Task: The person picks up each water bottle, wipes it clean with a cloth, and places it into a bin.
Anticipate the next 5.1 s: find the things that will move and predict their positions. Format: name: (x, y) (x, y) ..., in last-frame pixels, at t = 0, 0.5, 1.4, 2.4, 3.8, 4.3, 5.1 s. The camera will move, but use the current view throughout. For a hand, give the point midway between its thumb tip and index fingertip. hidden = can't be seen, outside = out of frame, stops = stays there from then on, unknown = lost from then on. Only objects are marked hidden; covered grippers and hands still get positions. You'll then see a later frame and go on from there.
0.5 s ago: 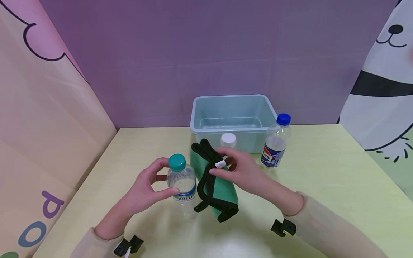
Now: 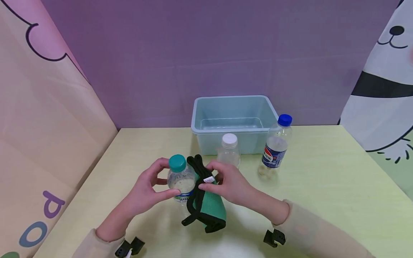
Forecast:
green cloth with black trim: (206, 196) (213, 211) (207, 190) (215, 210) (213, 206) (215, 207) (242, 199)
right hand: (197, 180) (198, 194) (192, 170) (200, 193) (199, 191) (201, 191) (235, 184)

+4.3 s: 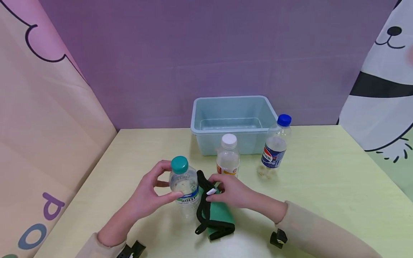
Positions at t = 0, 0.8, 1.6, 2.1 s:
clear water bottle with teal cap: (186, 189) (186, 185) (183, 146) (181, 113)
green cloth with black trim: (215, 208) (242, 199) (269, 193) (271, 187)
left hand: (176, 178) (176, 172) (172, 135) (171, 98)
right hand: (201, 191) (235, 184) (262, 178) (265, 173)

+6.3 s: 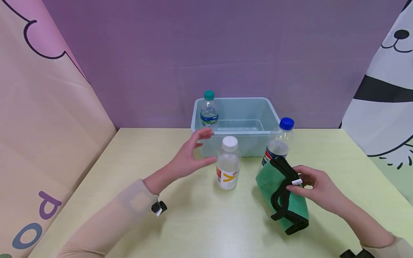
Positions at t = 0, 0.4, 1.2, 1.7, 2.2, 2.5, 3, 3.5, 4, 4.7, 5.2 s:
green cloth with black trim: (283, 195) (288, 194) (295, 192) (288, 191) (272, 188) (263, 184) (248, 171) (237, 169) (232, 175) (233, 186) (230, 169)
small clear bottle with white cap: (228, 164) (228, 163) (228, 164) (223, 165) (213, 168) (210, 170) stops
left hand: (208, 144) (220, 153) (224, 153) (218, 154) (208, 157) (205, 159) (204, 157) (203, 156) (204, 160) stops
right hand: (279, 180) (285, 180) (292, 179) (284, 177) (267, 174) (258, 171) (243, 160) (231, 156) (222, 161) (221, 167) (218, 152)

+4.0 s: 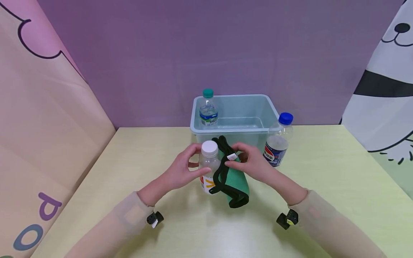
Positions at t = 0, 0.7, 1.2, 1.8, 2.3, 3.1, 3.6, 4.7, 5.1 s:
green cloth with black trim: (231, 173) (233, 184) (229, 167) (233, 183) (233, 182) (230, 169) (234, 186) (231, 169) (236, 170)
right hand: (221, 159) (221, 166) (217, 150) (221, 169) (221, 166) (219, 154) (220, 172) (221, 153) (226, 156)

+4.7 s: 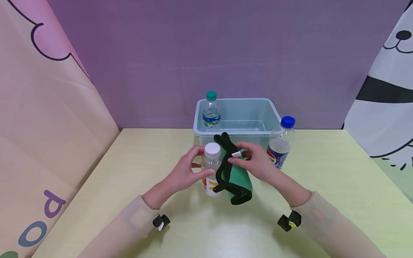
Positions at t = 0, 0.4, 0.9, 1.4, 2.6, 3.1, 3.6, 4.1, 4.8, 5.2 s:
green cloth with black trim: (233, 171) (238, 172) (244, 175) (246, 175) (234, 183) (236, 188) (234, 171) (237, 179) (235, 173) (234, 169)
right hand: (223, 155) (229, 158) (235, 160) (238, 161) (224, 167) (224, 171) (223, 154) (224, 162) (225, 157) (223, 153)

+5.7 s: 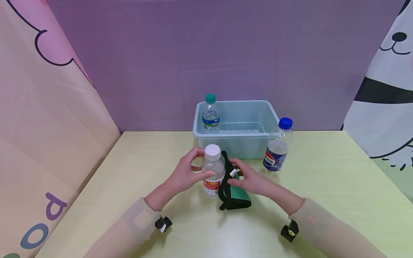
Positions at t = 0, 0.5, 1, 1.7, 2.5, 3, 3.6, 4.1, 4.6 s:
green cloth with black trim: (234, 186) (232, 180) (230, 173) (234, 188) (235, 176) (241, 177) (245, 176) stops
right hand: (221, 169) (222, 164) (221, 158) (221, 172) (226, 161) (233, 163) (238, 163) (241, 164) (242, 163)

